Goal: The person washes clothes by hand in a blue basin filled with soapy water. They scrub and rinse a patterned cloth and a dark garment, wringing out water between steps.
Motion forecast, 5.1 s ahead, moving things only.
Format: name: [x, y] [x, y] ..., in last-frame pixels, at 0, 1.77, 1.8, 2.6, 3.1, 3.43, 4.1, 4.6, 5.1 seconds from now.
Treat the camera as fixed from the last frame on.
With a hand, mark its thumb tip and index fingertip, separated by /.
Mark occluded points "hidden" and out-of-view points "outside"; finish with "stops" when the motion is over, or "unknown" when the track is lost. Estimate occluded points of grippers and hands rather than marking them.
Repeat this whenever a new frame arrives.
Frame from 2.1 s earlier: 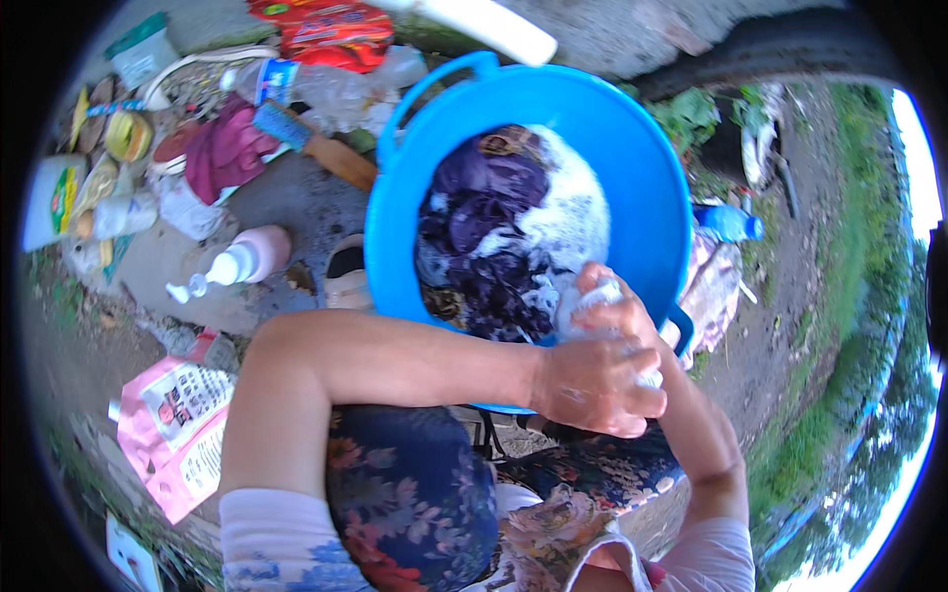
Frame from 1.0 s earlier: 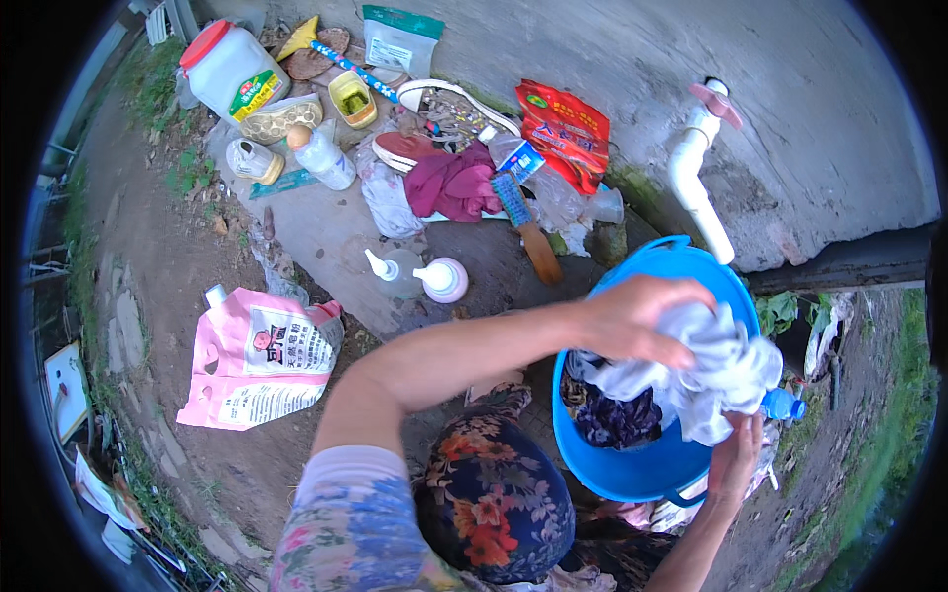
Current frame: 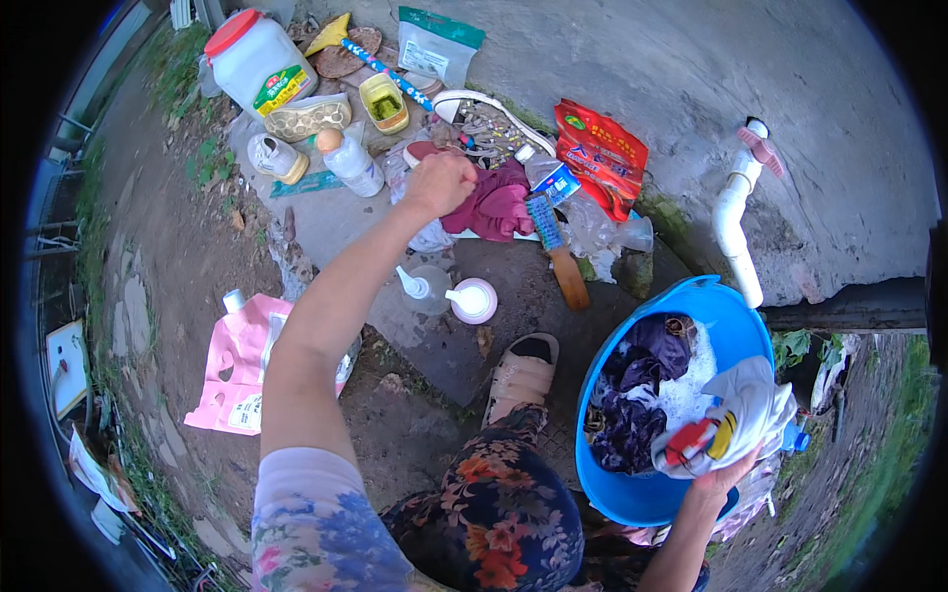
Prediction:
white garment: [729, 419] [659, 372] [639, 361] [573, 209] stops
maroon cloth: [490, 203] [516, 248] stops
dark purple garment: [634, 394] [634, 394] [634, 394] [608, 385] [638, 409] [657, 383] [621, 397] [674, 414] [658, 411]
brown and yellow patterned cloth: [678, 326] [678, 326] [678, 326] [678, 326] [678, 326] [678, 326] [678, 326] [678, 326] [652, 373]
left hand: [472, 185]/[468, 183] [631, 408]/[645, 319] [635, 393]/[638, 307] [642, 355]/[665, 350] [633, 375]/[649, 345] [687, 340]/[684, 325] [672, 356]/[675, 311] [650, 425]/[659, 392] [611, 435]/[610, 415]
right hand: [758, 442]/[745, 407] [647, 399]/[659, 362] [633, 391]/[646, 354] [642, 367]/[647, 362] [699, 388]/[709, 382] [669, 384]/[672, 371] [623, 410]/[634, 401] [722, 397]/[723, 387] [649, 396]/[652, 388]

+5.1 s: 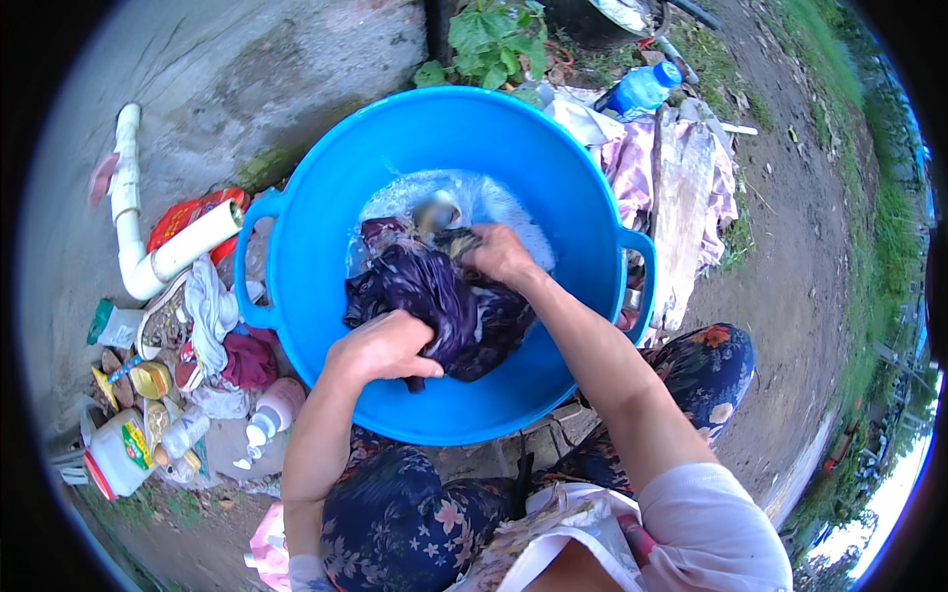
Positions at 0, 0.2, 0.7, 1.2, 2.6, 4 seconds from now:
dark purple garment: [434, 303] [449, 311] [459, 319] [429, 328] stops
brown and yellow patterned cloth: [447, 229] [466, 230] [470, 219] [418, 239] [509, 169] [467, 262]
left hand: [433, 367]/[420, 347] [413, 273]/[391, 207] [467, 313]/[434, 249] [463, 307]/[451, 261] [443, 230]/[434, 198] [479, 308]/[423, 233]
right hand: [461, 255]/[464, 239] [460, 246]/[455, 222] [456, 195]/[476, 177] [413, 240]/[420, 227] [566, 90]/[548, 79] [460, 248]/[468, 224]

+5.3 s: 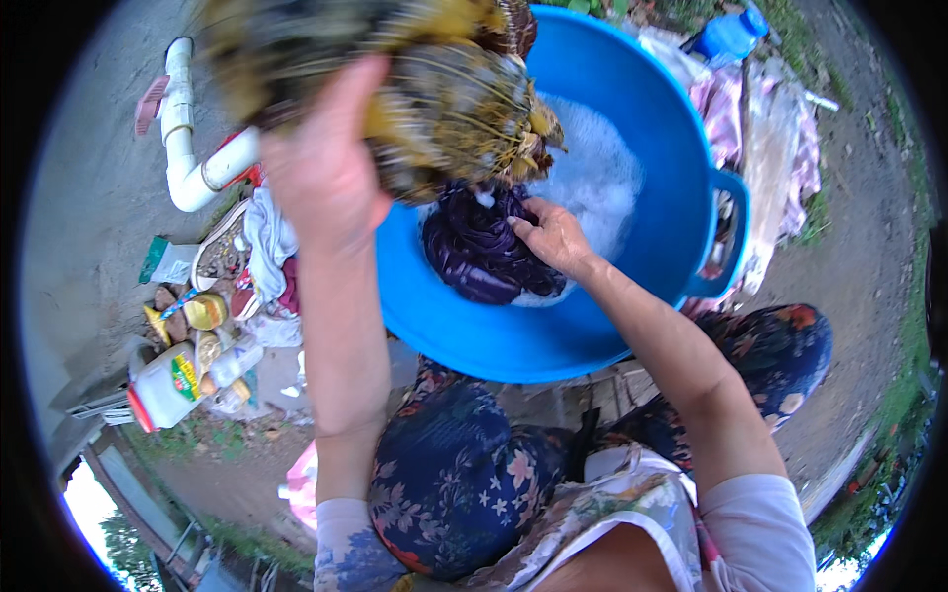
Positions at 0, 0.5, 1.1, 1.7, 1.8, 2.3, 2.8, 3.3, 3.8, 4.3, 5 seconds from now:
dark purple garment: [481, 244] [445, 233] stops
brown and yellow patterned cloth: [422, 96] [526, 148] [518, 193] [510, 152] [525, 163] [544, 146] [529, 165] [525, 161] [562, 193] [545, 185] [552, 161]
left hand: [367, 87]/[350, 46] [485, 195]/[489, 153] [519, 236]/[514, 188] [523, 242]/[504, 184] [536, 235]/[497, 161] [538, 246]/[550, 181] [518, 242]/[516, 193] [539, 238]/[512, 167] [563, 243]/[540, 170] [544, 235]/[521, 183] [522, 217]/[535, 182]
right hand: [513, 220]/[523, 208] [532, 194]/[534, 182] [487, 221]/[512, 196] [500, 168]/[518, 156] [525, 145]/[536, 136] [540, 157]/[575, 127] [524, 149]/[541, 146] [525, 130]/[534, 126] [549, 165]/[587, 133] [539, 145]/[553, 129] [559, 101]/[591, 94]

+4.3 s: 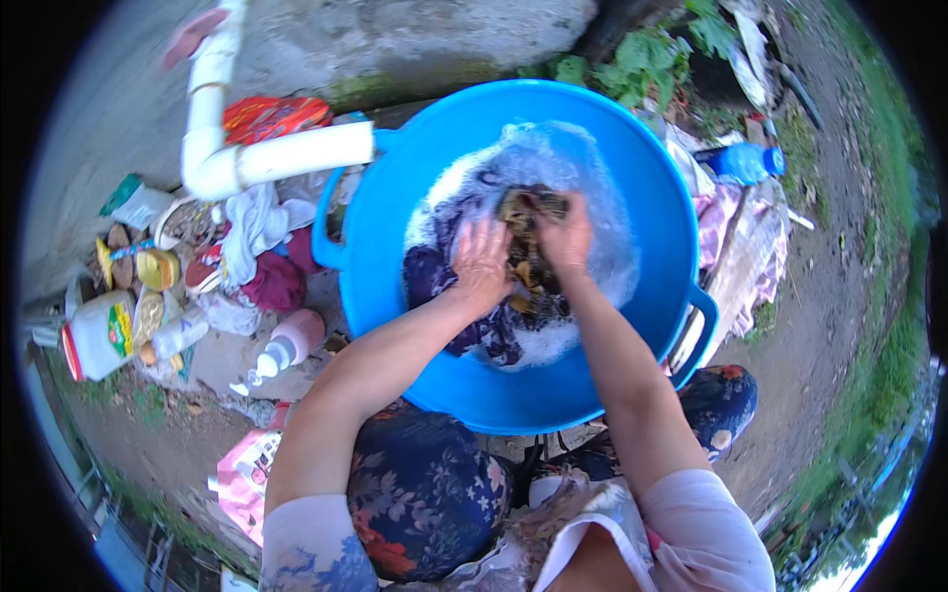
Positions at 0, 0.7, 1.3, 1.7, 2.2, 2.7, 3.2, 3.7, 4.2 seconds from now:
brown and yellow patterned cloth: [529, 244] [548, 231] [528, 225] [487, 234] [555, 243] [531, 261] [535, 243] [524, 269] [524, 253]
left hand: [513, 289]/[505, 235] [505, 273]/[527, 245] [505, 294]/[510, 238] [508, 291]/[510, 244] [528, 281]/[544, 255] [525, 281]/[514, 230] [523, 277]/[509, 208] [517, 298]/[506, 222] [513, 279]/[497, 221]
right hand: [536, 208]/[552, 195] [577, 182]/[599, 175] [527, 206]/[540, 192] [486, 241]/[503, 229] [566, 188]/[589, 171] [519, 214]/[536, 212] [539, 184]/[546, 182] [525, 253]/[536, 252] [520, 243]/[536, 226]

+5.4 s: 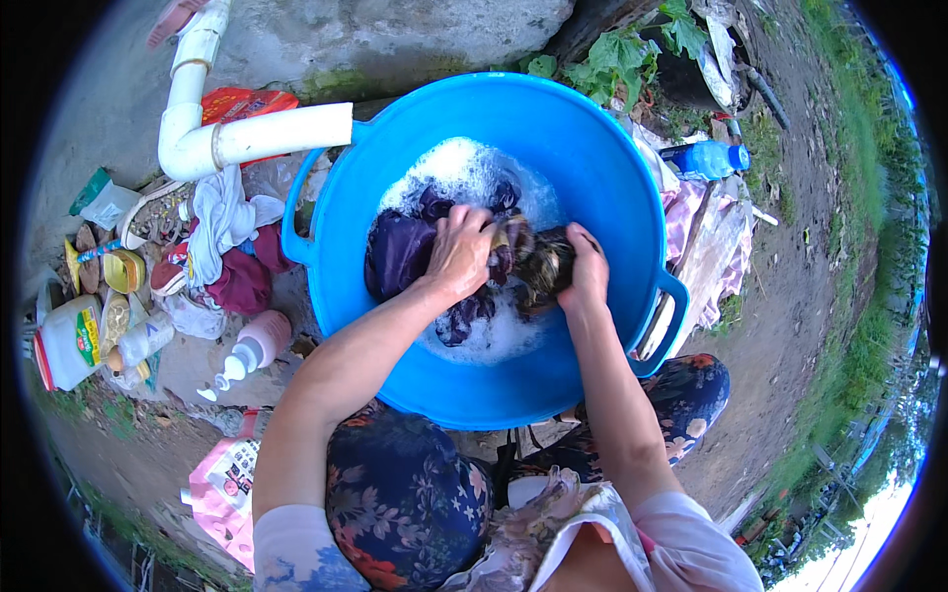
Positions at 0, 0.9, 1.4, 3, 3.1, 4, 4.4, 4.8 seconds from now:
brown and yellow patterned cloth: [533, 259] [478, 220] [499, 223] [532, 231] [531, 232] [491, 239] [538, 242] [483, 270]
left hand: [479, 257]/[499, 226] [469, 250]/[483, 227] [490, 279]/[481, 238] [497, 258]/[506, 248] [501, 272]/[511, 266] [478, 292]/[478, 231] [524, 279]/[538, 282] [473, 267]/[481, 229]
right hand: [572, 225]/[569, 223] [472, 234]/[499, 218] [508, 191]/[519, 192] [562, 198]/[560, 198] [565, 196]/[564, 198] [481, 217]/[498, 207] [558, 214]/[563, 211] [461, 292]/[481, 269]

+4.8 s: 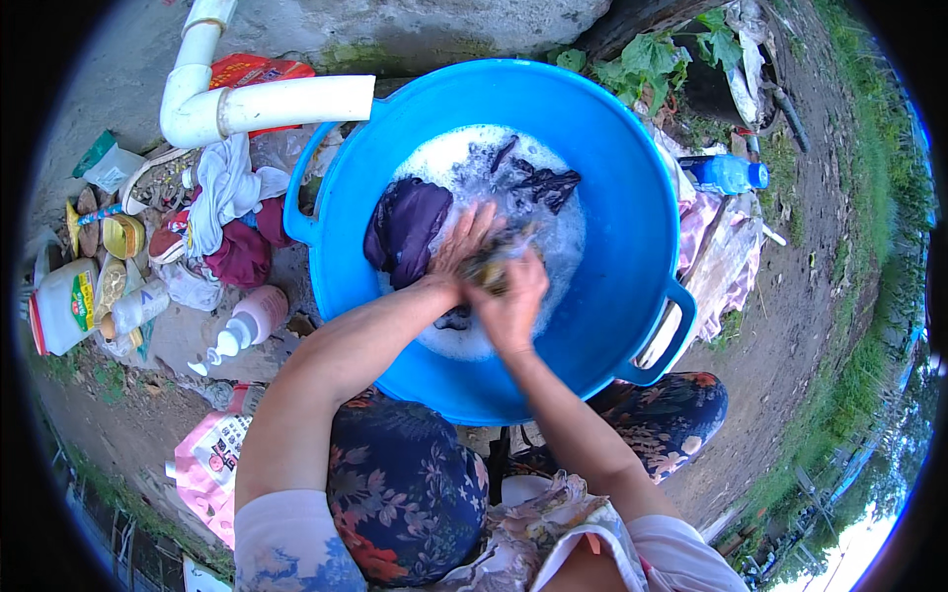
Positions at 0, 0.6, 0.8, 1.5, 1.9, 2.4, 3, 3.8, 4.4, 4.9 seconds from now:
brown and yellow patterned cloth: [493, 262] [498, 231] [524, 233] [537, 278] [518, 227] [511, 232] [509, 237] [511, 269] [505, 212] [504, 231]
left hand: [483, 258]/[496, 220] [495, 275]/[496, 225] [492, 288]/[491, 219] [499, 313]/[526, 256] [496, 293]/[496, 217] [507, 270]/[496, 191] [475, 270]/[482, 210] [508, 232]/[519, 224] [482, 260]/[492, 220] [512, 270]/[501, 228]
right hand: [469, 282]/[492, 261] [477, 232]/[499, 223] [542, 202]/[553, 201] [548, 240]/[563, 234] [511, 209]/[527, 208] [519, 182]/[536, 188] [488, 239]/[505, 235] [566, 237]/[555, 231] [503, 314]/[508, 303] [526, 192]/[544, 181]

